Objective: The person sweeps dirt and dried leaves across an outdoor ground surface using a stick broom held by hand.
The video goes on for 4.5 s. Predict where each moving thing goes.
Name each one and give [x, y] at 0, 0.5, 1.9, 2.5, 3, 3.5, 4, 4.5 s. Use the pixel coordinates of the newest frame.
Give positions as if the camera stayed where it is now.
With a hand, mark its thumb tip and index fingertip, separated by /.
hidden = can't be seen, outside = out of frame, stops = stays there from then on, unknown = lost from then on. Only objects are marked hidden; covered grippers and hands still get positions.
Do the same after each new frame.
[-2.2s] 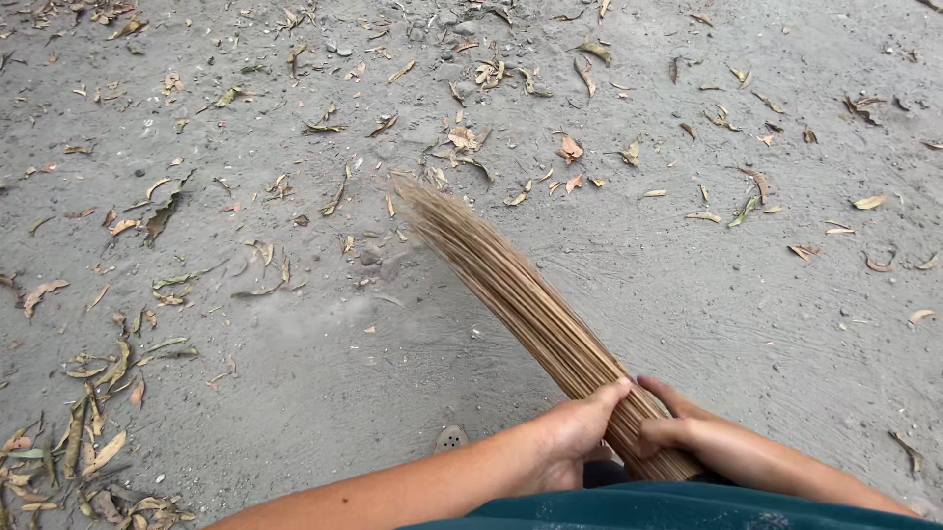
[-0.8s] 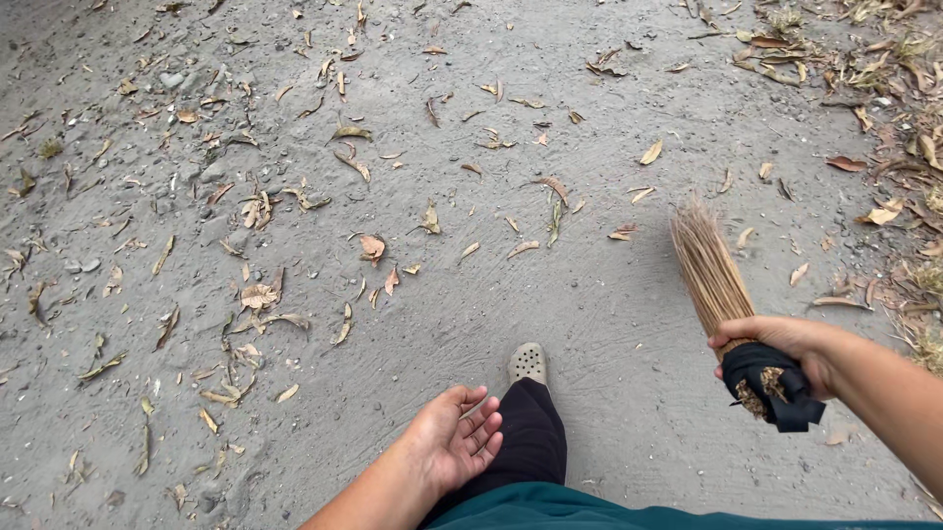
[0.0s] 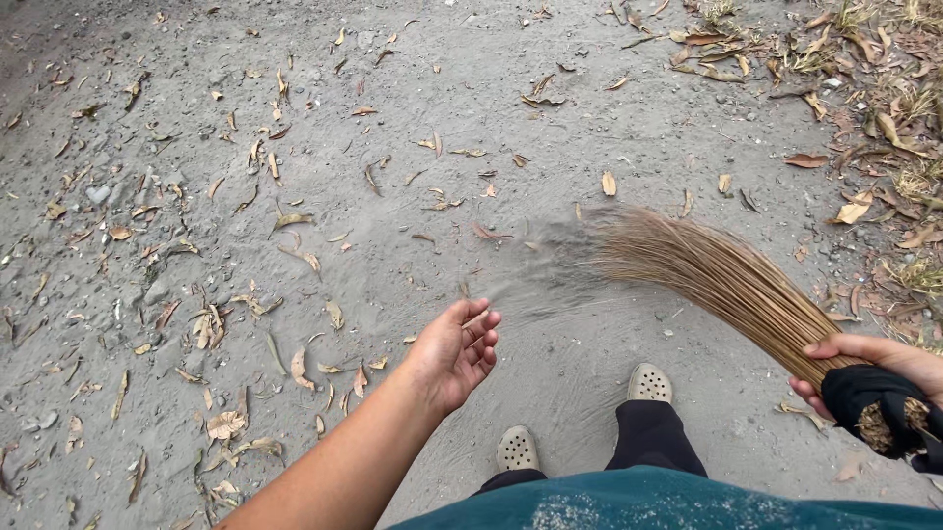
stick broom with black-wrapped handle: [774, 317] [785, 327] [830, 231] [699, 294] [712, 280] [595, 336] [642, 368] [529, 380]
left hand: [475, 306]/[484, 311] [613, 274]/[619, 279] [621, 293]/[623, 298] [727, 276]/[746, 312] [655, 277]/[698, 287] [586, 310]/[623, 323] [699, 341]/[741, 364] [634, 381]/[662, 385]
right hand: [803, 354]/[795, 373] [873, 336]/[861, 352] [810, 268]/[798, 279] [887, 342]/[785, 308] [787, 286]/[742, 290] [628, 359]/[647, 371] [695, 426]/[659, 392] [667, 446]/[651, 397]

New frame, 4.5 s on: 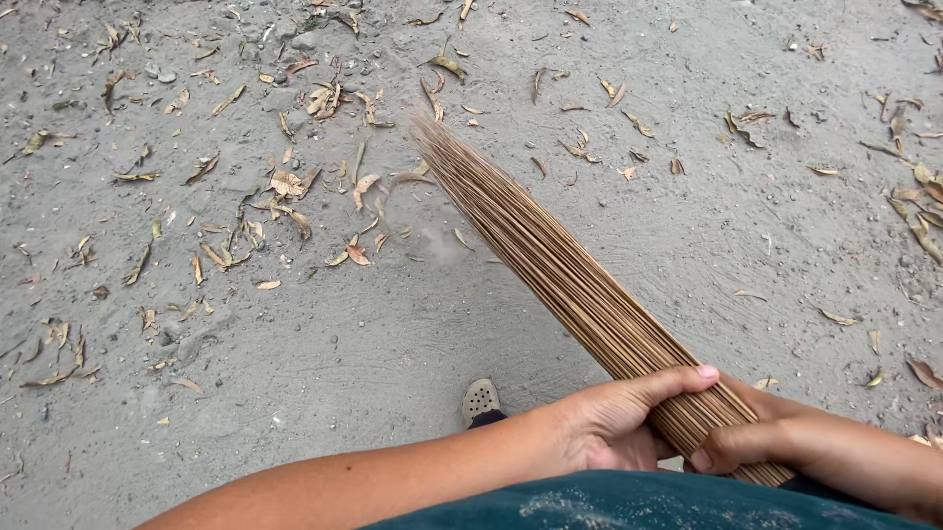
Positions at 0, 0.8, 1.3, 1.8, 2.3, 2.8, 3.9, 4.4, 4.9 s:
stick broom with black-wrapped handle: [601, 312] [576, 302] [462, 282] outside [687, 214] [893, 164] [739, 36] [706, 18] [664, 95]
left hand: [703, 377]/[712, 404] [615, 315]/[638, 345] [498, 270]/[522, 297] [659, 206]/[648, 224] [671, 195]/[670, 240] [708, 156]/[673, 188] [507, 131]/[499, 147] [492, 135]/[491, 148] [579, 126]/[576, 189]
right hand: [689, 443]/[687, 406] [588, 356]/[589, 353] [516, 315]/[493, 310] [892, 209]/[886, 220] [744, 220]/[728, 243] [891, 183]/[875, 203] [727, 47]/[721, 73] [719, 15]/[704, 41] [682, 93]/[668, 124]

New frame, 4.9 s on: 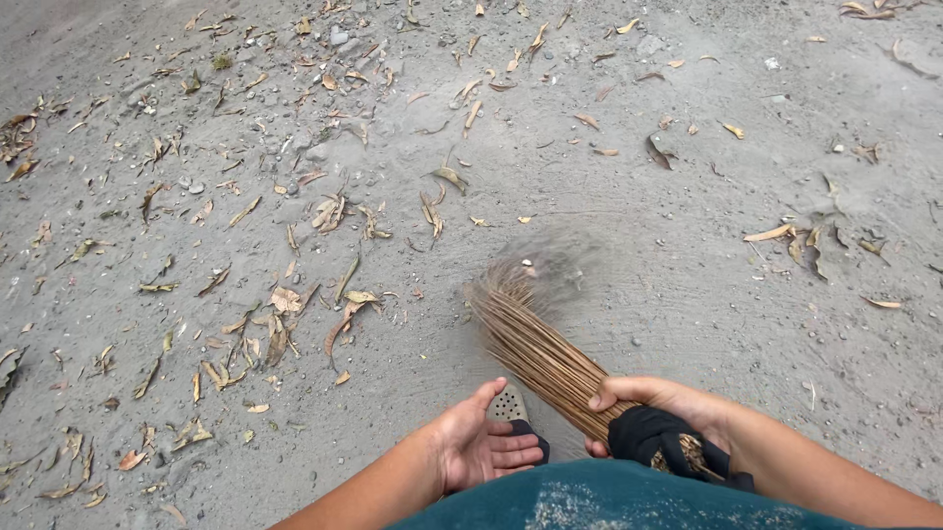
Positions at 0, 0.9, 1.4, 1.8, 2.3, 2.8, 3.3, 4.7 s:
stick broom with black-wrapped handle: [582, 390] [862, 350] outside outside outside [850, 65] [781, 26] outside
left hand: [502, 380]/[509, 432] [620, 409]/[625, 420] [643, 266]/[645, 278] [663, 158]/[664, 171] [634, 187]/[632, 199] [647, 133]/[647, 146] [702, 78]/[700, 94] outside
right hand: [598, 403]/[589, 423] [900, 370]/[845, 372] outside/[921, 309] outside outside/[930, 159] [895, 61]/[867, 95] [784, 38]/[781, 55] outside

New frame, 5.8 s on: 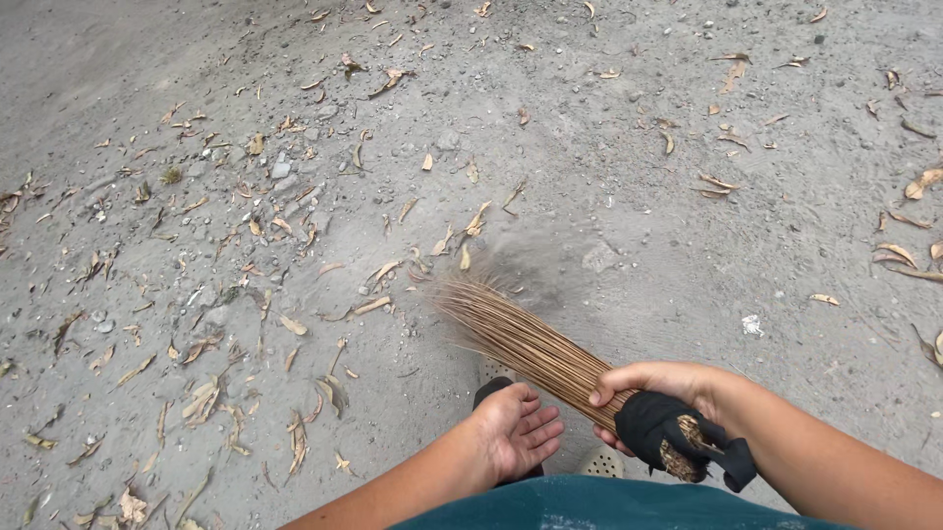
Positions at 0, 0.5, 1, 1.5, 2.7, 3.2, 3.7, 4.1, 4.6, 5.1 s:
stick broom with black-wrapped handle: [582, 383] [789, 187] [718, 110] [911, 1] outside outside outside outside [794, 12] outside
left hand: [532, 393]/[545, 402] [565, 246]/[573, 254] [574, 164]/[580, 173] [647, 134]/[649, 143] [686, 20]/[690, 32] [657, 2]/[658, 15] [707, 4]/[708, 19] [704, 47]/[704, 65] [789, 5]/[805, 38] outside/[814, 45]
right hand: [593, 401]/[596, 419] [779, 201]/[775, 221] [753, 99]/[727, 138] [891, 19]/[878, 38] outside outside outside outside [816, 1]/[813, 21] outside

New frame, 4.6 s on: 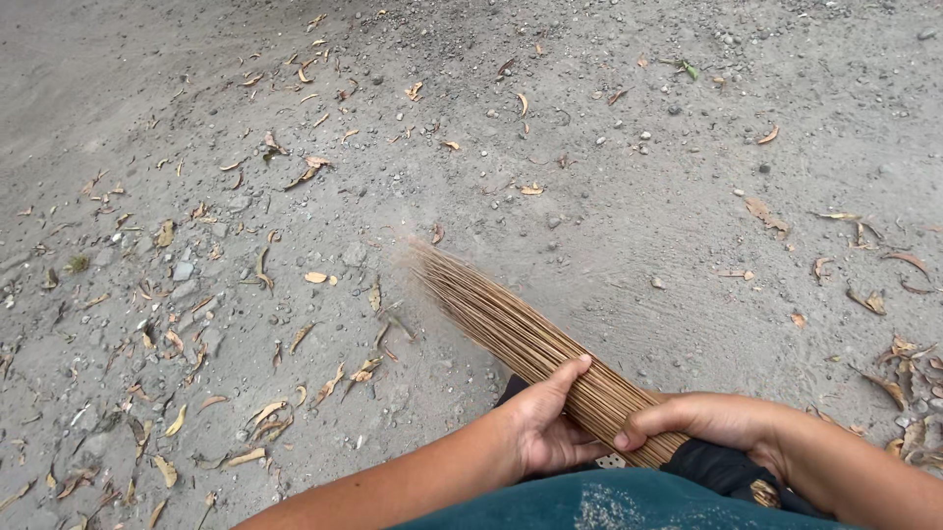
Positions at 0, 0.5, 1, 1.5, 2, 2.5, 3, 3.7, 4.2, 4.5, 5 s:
stick broom with black-wrapped handle: [582, 383] [660, 347] [538, 397] [576, 356] [652, 191] [459, 226] [560, 131] [542, 42] outside outside outside
left hand: [586, 358]/[612, 392] [621, 348]/[625, 398] [592, 387]/[611, 417] [593, 338]/[615, 393] [529, 266]/[539, 279] [426, 288]/[439, 294] [420, 278]/[430, 289] [505, 111]/[515, 126] [527, 85]/[530, 98] [521, 67]/[526, 79] [486, 28]/[490, 41]
right hand: [585, 413]/[587, 430] [656, 389]/[657, 401] [586, 413]/[573, 420] [594, 370]/[594, 390] [656, 193]/[649, 213] [468, 240]/[478, 257] [579, 122]/[574, 154] [551, 39]/[551, 64] outside/[720, 2] outside outside

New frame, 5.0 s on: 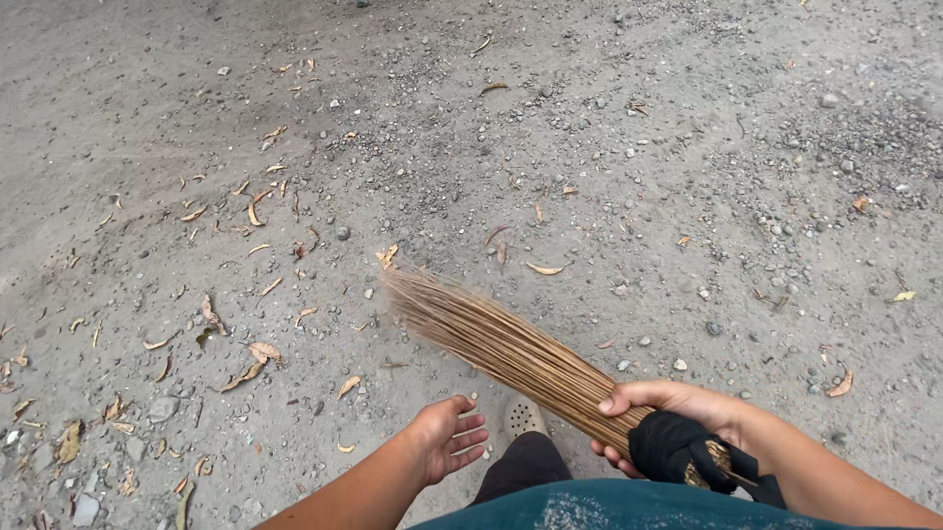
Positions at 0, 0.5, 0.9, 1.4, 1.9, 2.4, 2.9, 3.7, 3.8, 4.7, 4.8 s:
stick broom with black-wrapped handle: [567, 386] [692, 300] [575, 304] [611, 275] [669, 161] [679, 105] [636, 130] [526, 226] [563, 231] [500, 258] [466, 265]
left hand: [468, 402]/[474, 407] [461, 379]/[468, 387] [475, 365]/[482, 372] [595, 269]/[613, 317] [656, 153]/[686, 172] [685, 109]/[706, 123] [662, 113]/[687, 124] [561, 215]/[579, 236] [588, 217]/[605, 235] [500, 241]/[514, 249] [468, 246]/[485, 252]
right hand: [608, 406]/[599, 427] [660, 320]/[662, 335] [609, 339]/[607, 358] [686, 262]/[681, 282] [681, 157]/[686, 181] [696, 107]/[701, 130] [687, 122]/[687, 141] [539, 246]/[555, 271] [518, 270]/[535, 295] [493, 252]/[507, 273] [471, 246]/[491, 268]

